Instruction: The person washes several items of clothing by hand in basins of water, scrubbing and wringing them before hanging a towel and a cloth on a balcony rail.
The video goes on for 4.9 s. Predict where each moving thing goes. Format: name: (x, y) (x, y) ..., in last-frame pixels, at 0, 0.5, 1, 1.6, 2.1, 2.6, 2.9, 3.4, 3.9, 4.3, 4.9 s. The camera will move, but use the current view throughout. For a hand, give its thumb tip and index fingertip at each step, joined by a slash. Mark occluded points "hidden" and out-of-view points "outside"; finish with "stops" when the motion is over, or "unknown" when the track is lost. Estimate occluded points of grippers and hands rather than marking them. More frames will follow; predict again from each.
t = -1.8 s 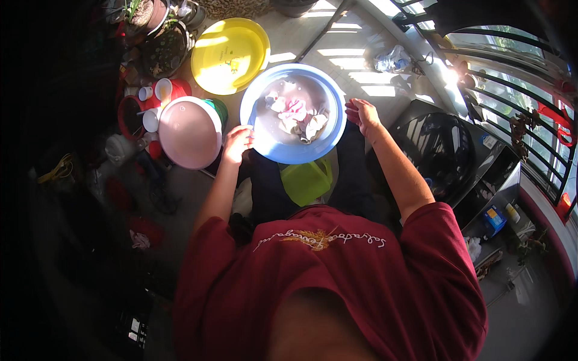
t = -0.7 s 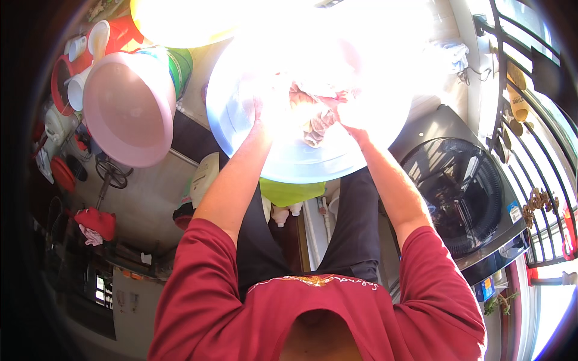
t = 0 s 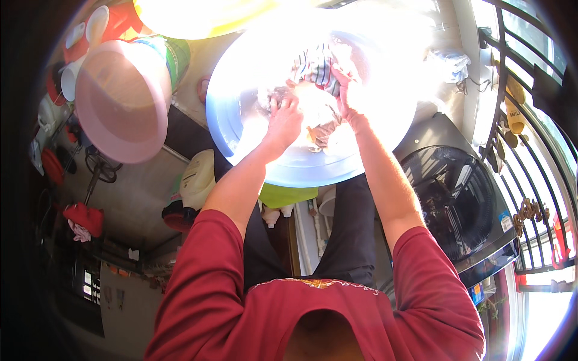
pink and white striped cloth: (314, 70) (311, 83) (299, 90) (308, 71) (300, 91) (312, 65) (307, 73) (298, 91) (305, 80) (294, 102) (310, 69)
left hand: (296, 120)/(298, 111) (287, 65)/(298, 65) (295, 74)/(305, 73) (286, 57)/(293, 55) (283, 66)/(298, 64) (301, 73)/(295, 56) (291, 60)/(293, 58) (294, 76)/(305, 76) (287, 59)/(288, 52) (282, 77)/(305, 73) (302, 65)/(298, 52)
right hand: (334, 66)/(332, 62) (329, 86)/(326, 76) (304, 93)/(306, 88) (325, 65)/(324, 60) (280, 136)/(283, 134) (328, 64)/(334, 62) (326, 66)/(320, 62) (302, 86)/(309, 78) (326, 56)/(329, 57) (273, 138)/(273, 132) (325, 67)/(331, 66)

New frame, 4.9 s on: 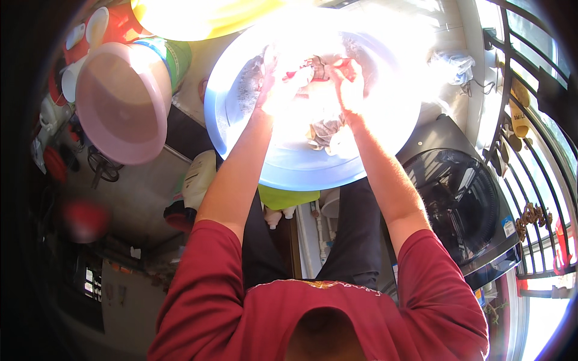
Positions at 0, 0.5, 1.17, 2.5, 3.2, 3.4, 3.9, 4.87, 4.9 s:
pink and white striped cloth: (312, 70) (288, 75) (313, 75) (328, 121) (331, 122) (324, 104) (330, 122) (333, 114) (335, 115)
left hand: (303, 67)/(300, 52) (269, 61)/(284, 59) (301, 65)/(301, 59) (324, 108)/(334, 102) (344, 151)/(349, 135) (347, 119)/(344, 112) (327, 115)/(352, 118) (352, 122)/(343, 111) (353, 124)/(346, 115)
right hand: (328, 68)/(334, 67) (309, 87)/(304, 86) (329, 61)/(333, 57) (333, 99)/(313, 97) (322, 118)/(321, 120) (314, 102)/(320, 101) (362, 68)/(319, 73) (321, 89)/(328, 99) (323, 88)/(328, 98)

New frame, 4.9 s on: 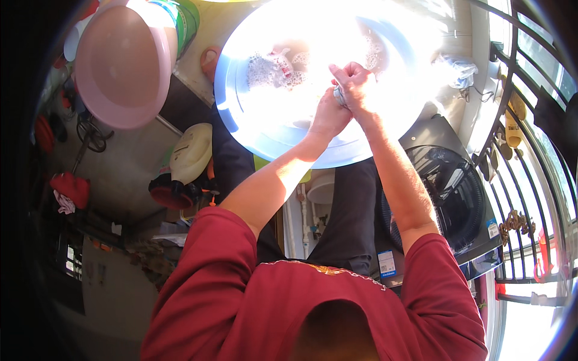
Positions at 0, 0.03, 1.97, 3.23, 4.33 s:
pink and white striped cloth: (340, 95) (343, 96) (329, 104) (103, 79) (115, 79)
left hand: (358, 105)/(349, 93) (359, 107)/(352, 98) (342, 131)/(319, 81) (101, 77)/(107, 69) (108, 71)/(119, 56)
right hand: (335, 69)/(338, 79) (337, 67)/(338, 78) (362, 83)/(343, 95) (108, 108)/(100, 103) (115, 113)/(104, 110)

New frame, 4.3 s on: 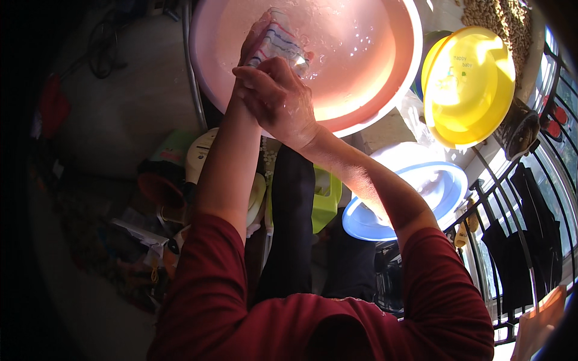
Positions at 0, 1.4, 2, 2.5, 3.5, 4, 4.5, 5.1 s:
pink and white striped cloth: (278, 47) (282, 59) (304, 43) (310, 52) (302, 50) (303, 54) (301, 53) (300, 47)
left hand: (265, 19)/(290, 20) (275, 26)/(295, 31) (286, 38)/(286, 26) (276, 25)/(302, 29) (279, 48)/(283, 47) (281, 34)/(298, 37) (273, 33)/(276, 35) (275, 34)/(290, 36)
right hand: (248, 91)/(243, 72) (255, 104)/(249, 92) (327, 21)/(325, 31) (312, 72)/(307, 42) (309, 37)/(311, 29) (288, 45)/(305, 46) (323, 31)/(324, 28) (280, 39)/(298, 41)

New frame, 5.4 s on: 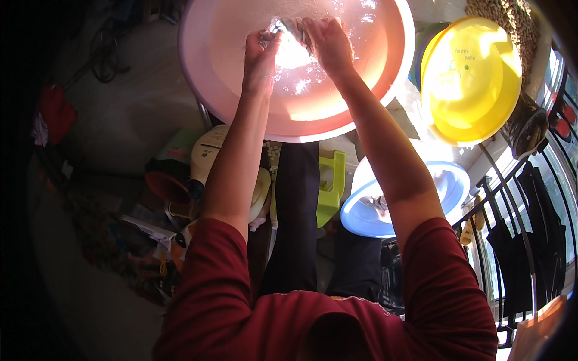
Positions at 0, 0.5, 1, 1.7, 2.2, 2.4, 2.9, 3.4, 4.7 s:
pink and white striped cloth: (291, 34) (280, 44) (311, 82) (287, 94) (278, 44) (283, 57) (303, 107) (279, 96) (462, 69)
left hand: (278, 31)/(274, 31) (250, 29)/(284, 32) (270, 35)/(311, 32) (292, 110)/(308, 78) (324, 76)/(310, 43) (308, 66)/(302, 51) (292, 103)/(339, 93) (326, 137)/(316, 99) (446, 75)/(469, 69)
right hand: (306, 24)/(317, 21) (276, 72)/(277, 53) (284, 42)/(301, 13) (237, 73)/(246, 64) (262, 55)/(268, 42) (267, 51)/(273, 40) (373, 24)/(240, 69) (263, 103)/(271, 101) (463, 77)/(466, 74)

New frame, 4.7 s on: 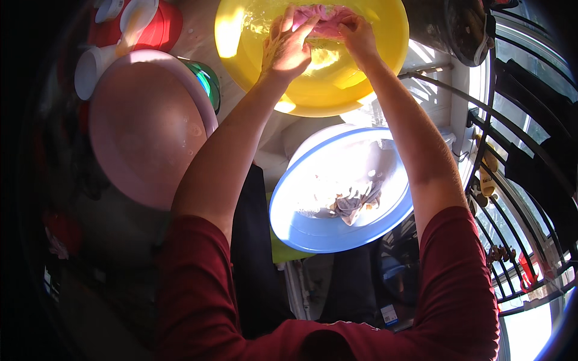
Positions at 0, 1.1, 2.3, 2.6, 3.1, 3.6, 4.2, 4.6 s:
pink and white striped cloth: (322, 22) (302, 43) (312, 49) (311, 44) (293, 44) (302, 50) (308, 38) (307, 42)
left hand: (303, 44)/(317, 16) (281, 19)/(302, 19) (293, 21)/(310, 23) (300, 38)/(282, 25) (293, 14)/(313, 16) (276, 31)/(292, 27) (281, 18)/(293, 27) (281, 24)/(299, 26)
right hand: (336, 27)/(341, 21) (305, 17)/(312, 18) (318, 11)/(320, 20) (322, 40)/(332, 35) (259, 87)/(268, 56) (313, 20)/(314, 27) (314, 27)/(311, 23) (261, 83)/(273, 66)

